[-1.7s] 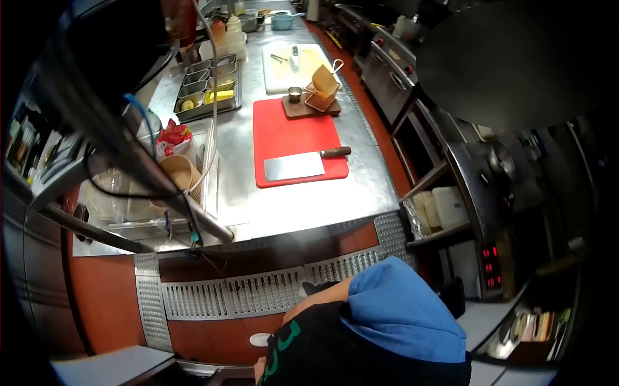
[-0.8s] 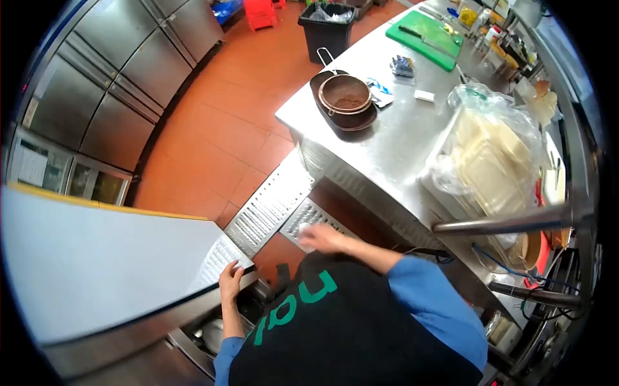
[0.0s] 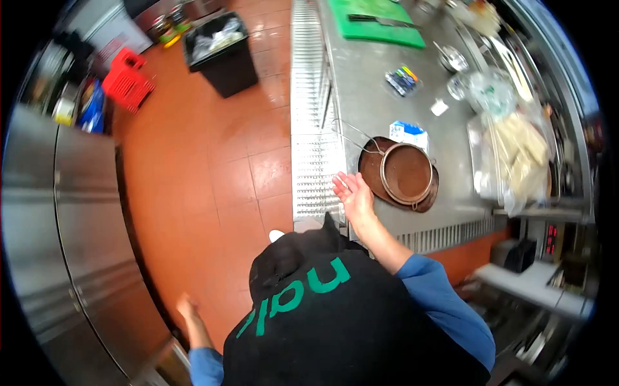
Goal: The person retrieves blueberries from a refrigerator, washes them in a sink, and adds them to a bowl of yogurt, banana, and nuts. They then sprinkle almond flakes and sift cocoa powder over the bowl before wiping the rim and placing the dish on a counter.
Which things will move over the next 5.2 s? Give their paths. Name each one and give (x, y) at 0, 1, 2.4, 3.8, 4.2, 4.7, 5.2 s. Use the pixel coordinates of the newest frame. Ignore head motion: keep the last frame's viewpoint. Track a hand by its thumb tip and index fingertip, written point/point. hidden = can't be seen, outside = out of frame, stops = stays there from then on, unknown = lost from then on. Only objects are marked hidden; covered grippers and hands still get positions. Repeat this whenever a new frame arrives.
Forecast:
cocoa sieve with brown tray: (404, 174) (464, 134) hidden hidden hidden hidden hidden
small white paper slip: (439, 107) (439, 107) (439, 107) (400, 23) (514, 3) (515, 12) (514, 12)
left hand: (181, 285)/(185, 292) (229, 71)/(229, 73) (303, 41)/(303, 45) outside/(398, 6) outside/(381, 1) (372, 3)/(373, 9) (373, 6)/(374, 11)
right hand: (356, 175)/(347, 176) (433, 193)/(423, 191) unknown

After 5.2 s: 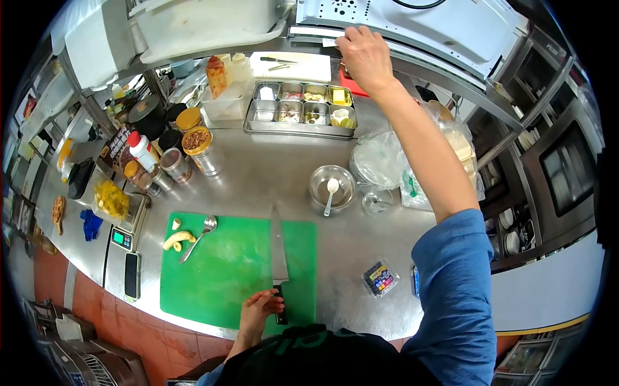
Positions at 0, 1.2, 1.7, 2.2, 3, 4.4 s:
clear plastic blueberry box: (380, 278) (380, 278) (380, 278) (364, 251) (345, 240) (345, 240)
left hand: (267, 293)/(274, 291) (276, 305)/(283, 303) (228, 316)/(231, 314) (279, 320)/(284, 318) (260, 336)/(265, 334) (146, 286)/(126, 277)
right hand: (345, 51)/(345, 47) (350, 51)/(358, 50) (390, 279)/(406, 253) (355, 263)/(381, 239) (402, 246)/(415, 236) (334, 198)/(365, 190)

